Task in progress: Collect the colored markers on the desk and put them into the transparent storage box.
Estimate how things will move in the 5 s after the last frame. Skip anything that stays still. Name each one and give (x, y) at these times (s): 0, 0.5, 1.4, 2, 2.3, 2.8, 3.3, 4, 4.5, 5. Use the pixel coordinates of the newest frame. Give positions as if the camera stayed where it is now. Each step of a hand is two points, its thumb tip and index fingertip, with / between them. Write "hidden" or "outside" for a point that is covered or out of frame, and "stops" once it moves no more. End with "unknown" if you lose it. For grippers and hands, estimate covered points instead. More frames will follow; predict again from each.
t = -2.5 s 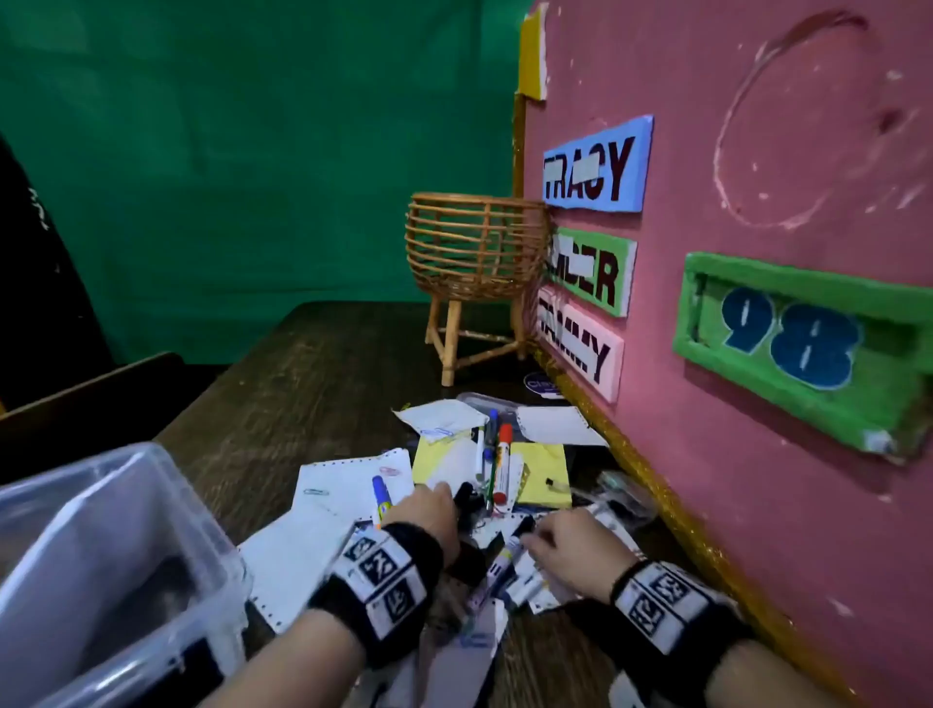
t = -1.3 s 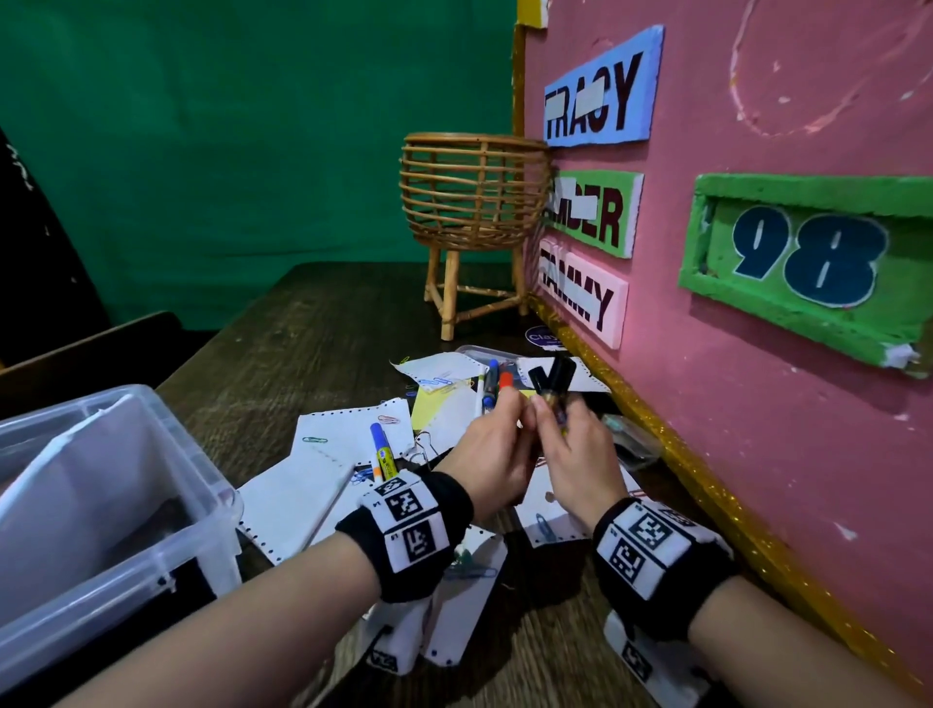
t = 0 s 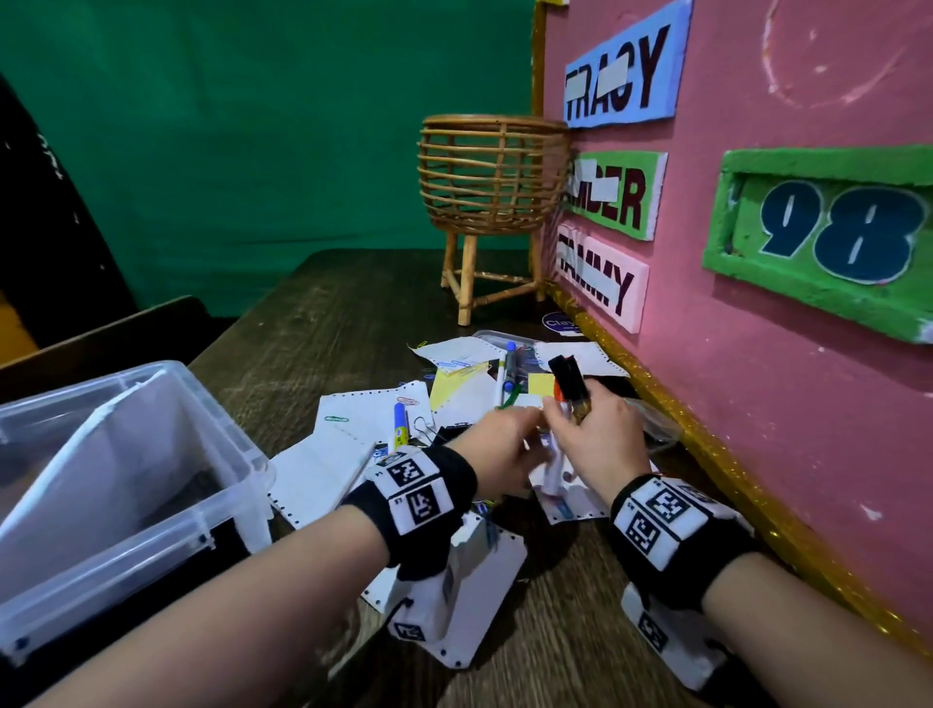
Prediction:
bunch of thick markers: (570, 394) (572, 402) (567, 400) (573, 393) (563, 397) (542, 415) (534, 416) (515, 410) hidden hidden
yellow marker with blue cap: (401, 428) hidden hidden (524, 359) (494, 385) (509, 431) (500, 420) (489, 387) hidden hidden
left hand: (547, 442)/(544, 431) (424, 444)/(397, 432) (512, 397)/(513, 386) (536, 389)/(505, 334) (538, 430)/(522, 428) (581, 524)/(582, 485) (538, 527)/(553, 514) (554, 471)/(561, 455) unknown
right hand: (546, 392)/(560, 403) (555, 413)/(572, 420) (550, 414)/(578, 371) (538, 397)/(575, 403) (514, 391)/(536, 408) (498, 421)/(505, 409) (486, 416)/(490, 390) (479, 401)/(489, 408) unknown

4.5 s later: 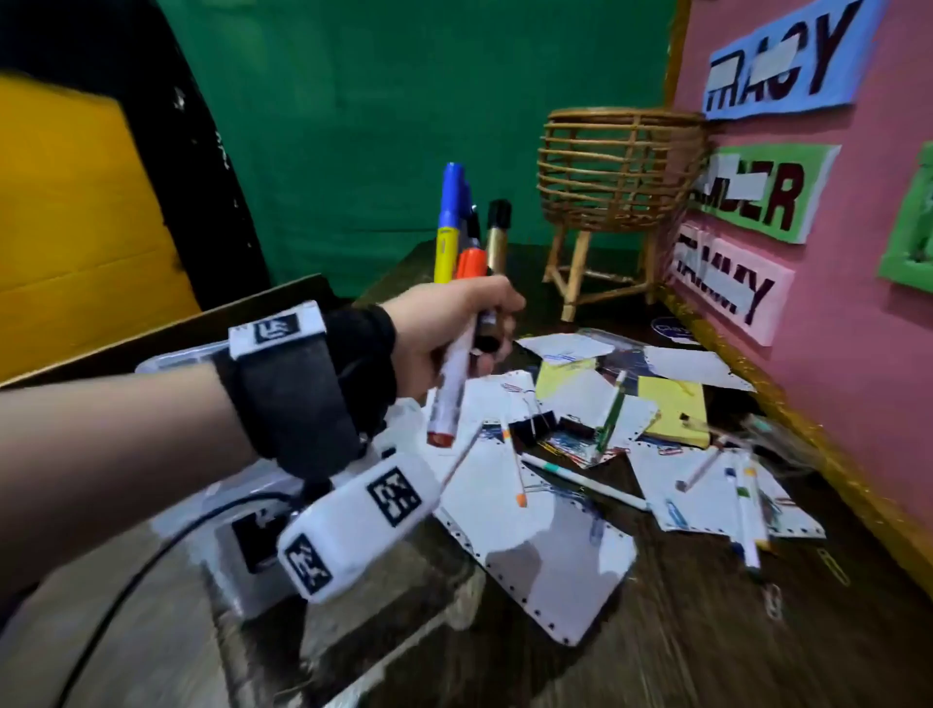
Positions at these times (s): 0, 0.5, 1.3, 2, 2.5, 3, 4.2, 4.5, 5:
bunch of thin white markers: (746, 511) (746, 511) (746, 511) (746, 511) (746, 511) (746, 511) (732, 512) (735, 503) (724, 437)
thin white marker with orange band: (513, 464) (513, 464) (513, 464) (513, 464) (513, 464) (513, 464) (608, 466) (610, 434) (592, 441)

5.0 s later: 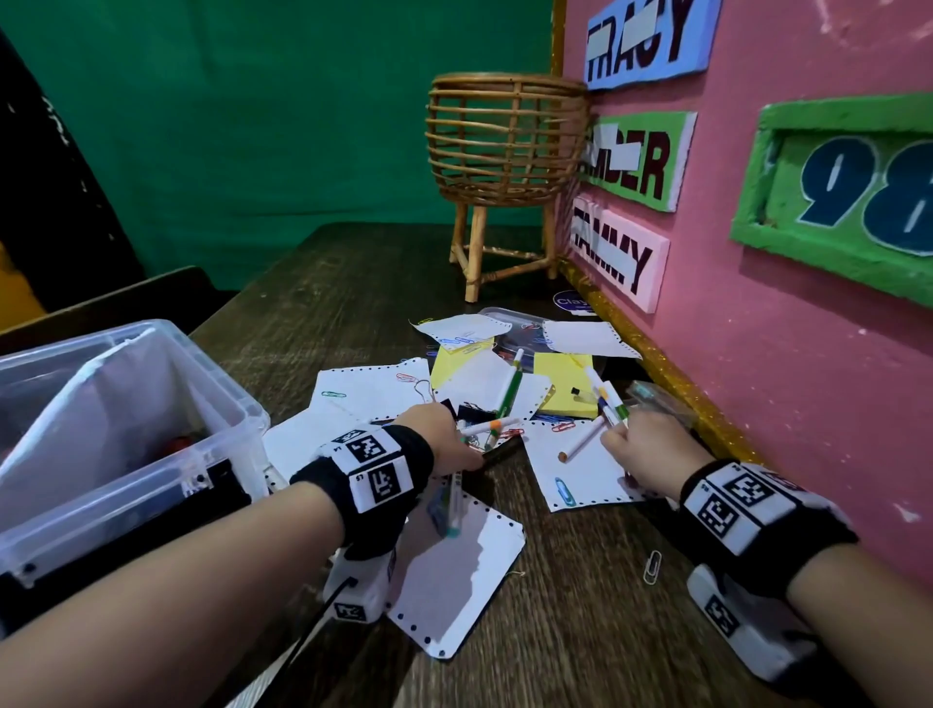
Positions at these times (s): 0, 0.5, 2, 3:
bunch of thin white markers: (609, 409) (590, 391) (574, 344) (544, 333)
thin white marker with orange band: (488, 426) (510, 353) (559, 359) (532, 315)
left hand: (475, 451)/(450, 448) (494, 381)/(485, 384) (566, 394)/(569, 403) (541, 332)/(554, 358)
right hand: (616, 430)/(631, 450) (598, 413)/(607, 421) (562, 347)/(559, 361) (536, 369)/(530, 380)

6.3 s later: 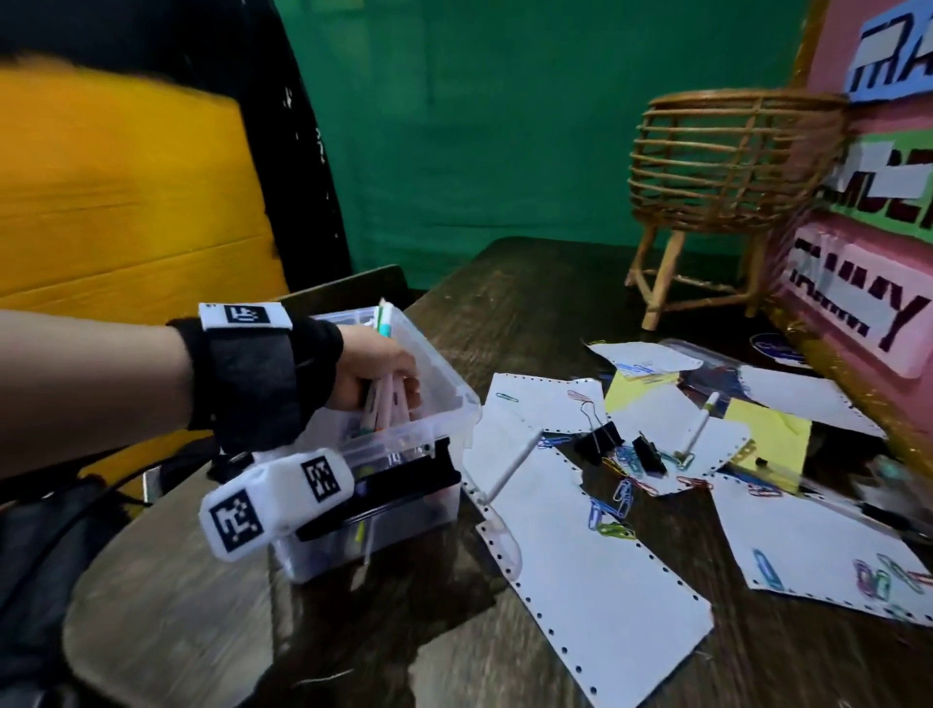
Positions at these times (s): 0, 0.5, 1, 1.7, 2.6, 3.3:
small bunch of pens: (816, 493) (816, 493) (816, 493) hidden hidden (822, 391)

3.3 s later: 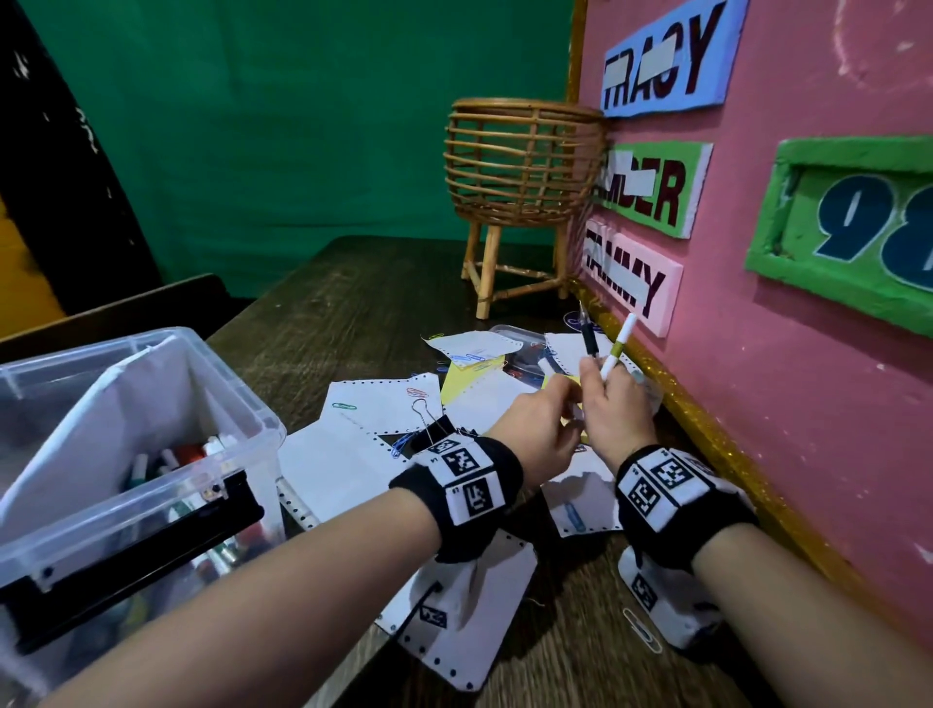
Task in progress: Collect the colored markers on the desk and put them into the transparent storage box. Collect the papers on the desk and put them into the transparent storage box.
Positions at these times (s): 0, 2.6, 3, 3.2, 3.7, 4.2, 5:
large perforated white sheet: (469, 606) (469, 606) (469, 606) (457, 514) (508, 411) (536, 403) (555, 420)
perforated white sheet: (580, 496) (580, 496) (580, 496) (588, 477) (601, 454) (581, 358) (570, 340)
plain perforated white sheet: (332, 467) (332, 467) (332, 467) (332, 467) (332, 467) (332, 467) (307, 460)

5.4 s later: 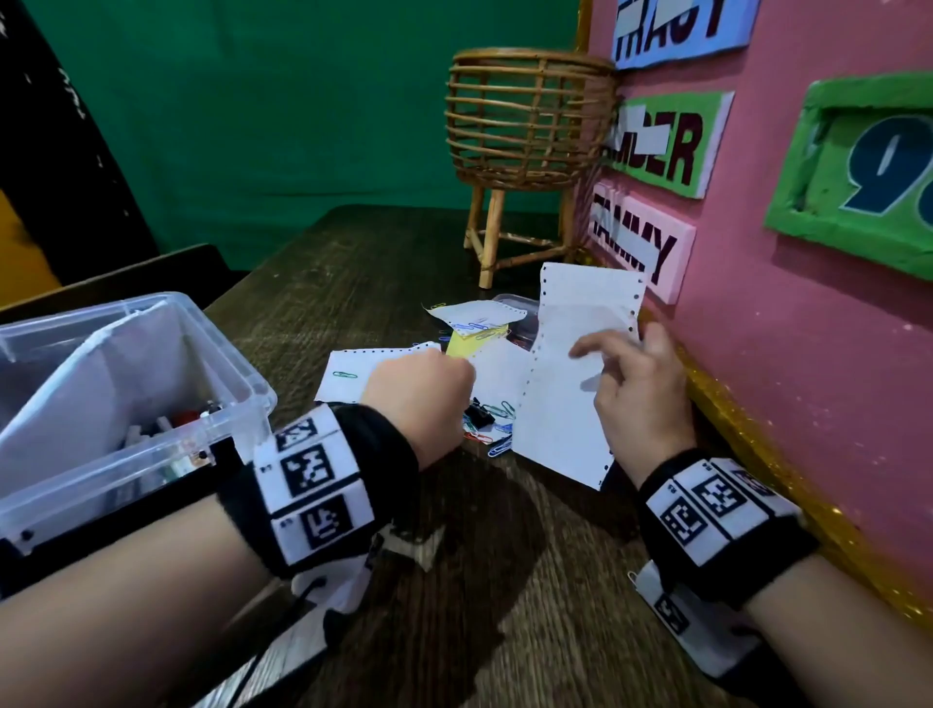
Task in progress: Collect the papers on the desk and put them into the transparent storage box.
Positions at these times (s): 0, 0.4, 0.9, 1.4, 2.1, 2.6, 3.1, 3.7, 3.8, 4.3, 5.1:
large perforated white sheet: (569, 397) (544, 407) (576, 387) (601, 357) (571, 356) (563, 367) (570, 373) (597, 336) (616, 321) (627, 331) (629, 320)
perforated white sheet: (590, 289) (582, 275) (600, 284) (637, 280) (618, 263) (600, 277) (622, 296) (626, 281) (637, 274) (656, 265) (650, 269)
plain perforated white sheet: (407, 403) (552, 371) hidden hidden hidden hidden hidden hidden hidden hidden hidden
torn perforated white sheet: (500, 377) (509, 375) (517, 373) (523, 377) (468, 321) (547, 345) (570, 359) hidden hidden hidden hidden
short perforated white sheet: (357, 374) (357, 374) (357, 374) (357, 374) (357, 374) (357, 374) (361, 371) (546, 328) (568, 320) (651, 302) (649, 289)
left hand: (454, 390)/(463, 385) (543, 321)/(552, 314) (528, 399)/(498, 376) (519, 405)/(467, 363) (474, 302)/(460, 287) (504, 328)/(512, 313) (449, 389)/(416, 391) (510, 289)/(537, 279) (523, 272)/(552, 262) (496, 341)/(501, 323) (472, 333)/(453, 329)
right hand: (618, 365)/(575, 340) (574, 341)/(569, 345) (614, 365)/(577, 336) (609, 364)/(629, 308) (575, 322)/(599, 291) (575, 357)/(580, 293) (611, 355)/(589, 271) (584, 328)/(614, 299) (578, 321)/(626, 291) (665, 346)/(666, 235) (649, 345)/(646, 293)

